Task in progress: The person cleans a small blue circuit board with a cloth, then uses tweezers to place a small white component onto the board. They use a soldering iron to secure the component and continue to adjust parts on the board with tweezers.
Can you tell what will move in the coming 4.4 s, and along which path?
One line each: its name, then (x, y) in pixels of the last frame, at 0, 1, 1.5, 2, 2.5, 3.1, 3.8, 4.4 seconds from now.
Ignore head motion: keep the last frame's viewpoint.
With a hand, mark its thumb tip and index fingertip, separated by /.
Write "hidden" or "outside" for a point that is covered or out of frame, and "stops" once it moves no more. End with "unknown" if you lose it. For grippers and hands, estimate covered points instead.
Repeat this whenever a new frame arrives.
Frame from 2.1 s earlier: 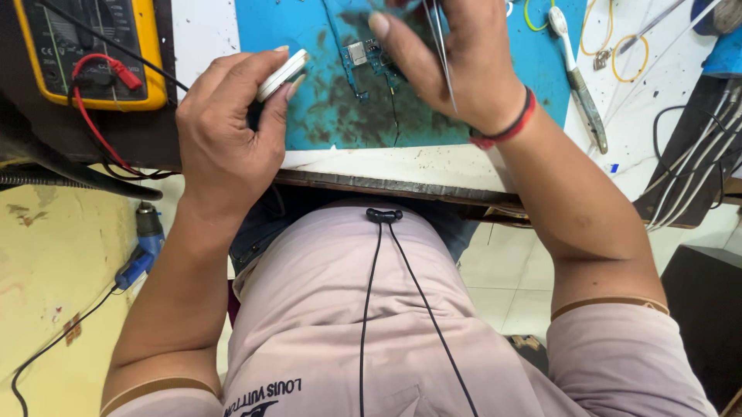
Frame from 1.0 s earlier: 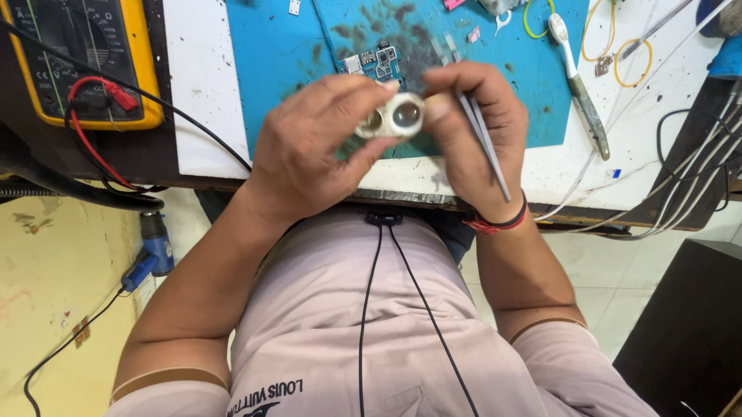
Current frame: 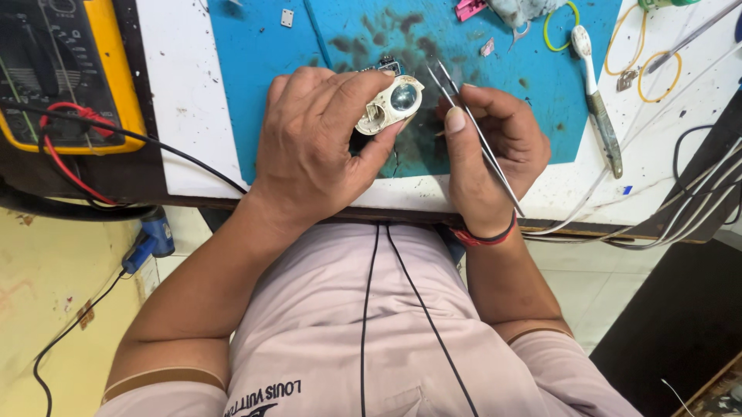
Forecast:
metal tweezers: (475, 138) (465, 152) (463, 150) (463, 150) (461, 149) (462, 151) (467, 151) (468, 152)
right hand: (456, 116)/(466, 101) (432, 123)/(451, 123) (430, 120)/(447, 119) (428, 119)/(447, 116) (427, 117)/(446, 118) (428, 120)/(445, 120) (431, 120)/(449, 122) (434, 122)/(453, 119)

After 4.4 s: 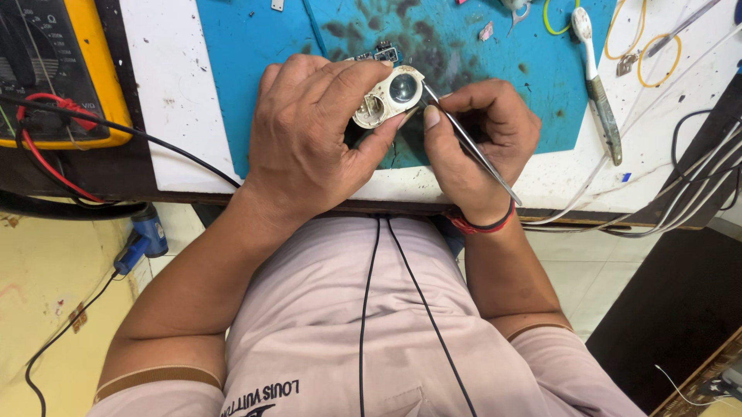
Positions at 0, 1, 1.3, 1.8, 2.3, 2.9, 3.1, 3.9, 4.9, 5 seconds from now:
metal tweezers: (467, 141) (468, 141) (468, 141) (478, 132) (496, 108) (496, 115) stops
right hand: (433, 110)/(452, 107) (434, 110)/(453, 111) (432, 111)/(451, 108) (454, 101)/(464, 99) (464, 87)/(476, 71) (446, 95)/(465, 94) stops

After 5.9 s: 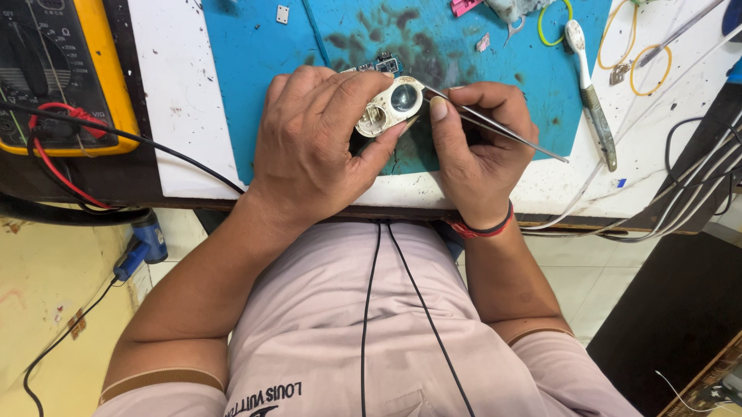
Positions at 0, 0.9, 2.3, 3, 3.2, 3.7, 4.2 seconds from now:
white magnifying loupe: (388, 107) (389, 107) (316, 93) (198, 48) stops
metal tweezers: (489, 123) (489, 123) (488, 118) (484, 142) (509, 138) (512, 123) (497, 118)
left hand: (404, 125)/(385, 81) (402, 124)/(384, 81) (332, 113)/(300, 77) (392, 145)/(385, 138) (398, 136)/(367, 130) (366, 118)/(370, 62) (379, 134)/(352, 65)
right hand: (439, 102)/(457, 98) (438, 103)/(456, 99) (447, 102)/(467, 89) (431, 135)/(461, 119) (477, 126)/(499, 117) (489, 116)/(502, 85) (473, 106)/(489, 79)

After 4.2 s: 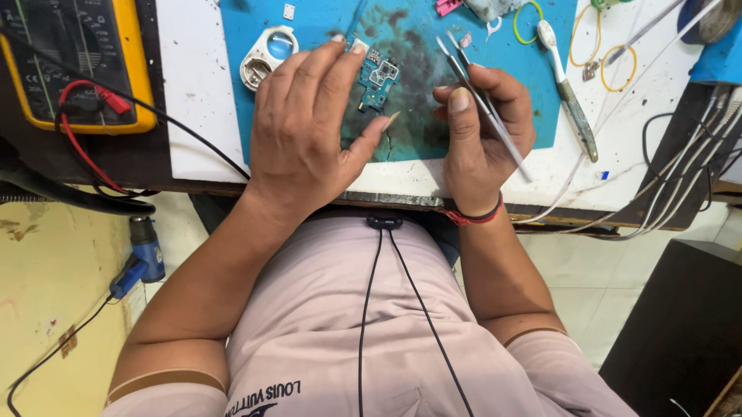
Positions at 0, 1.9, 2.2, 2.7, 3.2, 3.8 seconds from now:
metal tweezers: (485, 107) hidden (431, 66) (449, 79) (441, 96) (467, 74)
small blue circuit board: (376, 76) (380, 64) (377, 65) (376, 59) (367, 61) (370, 56)
left hand: (376, 123)/(353, 55) (364, 119)/(353, 40) (364, 118)/(352, 42) (359, 112)/(356, 48) (354, 113)/(339, 44) (354, 107)/(340, 43)

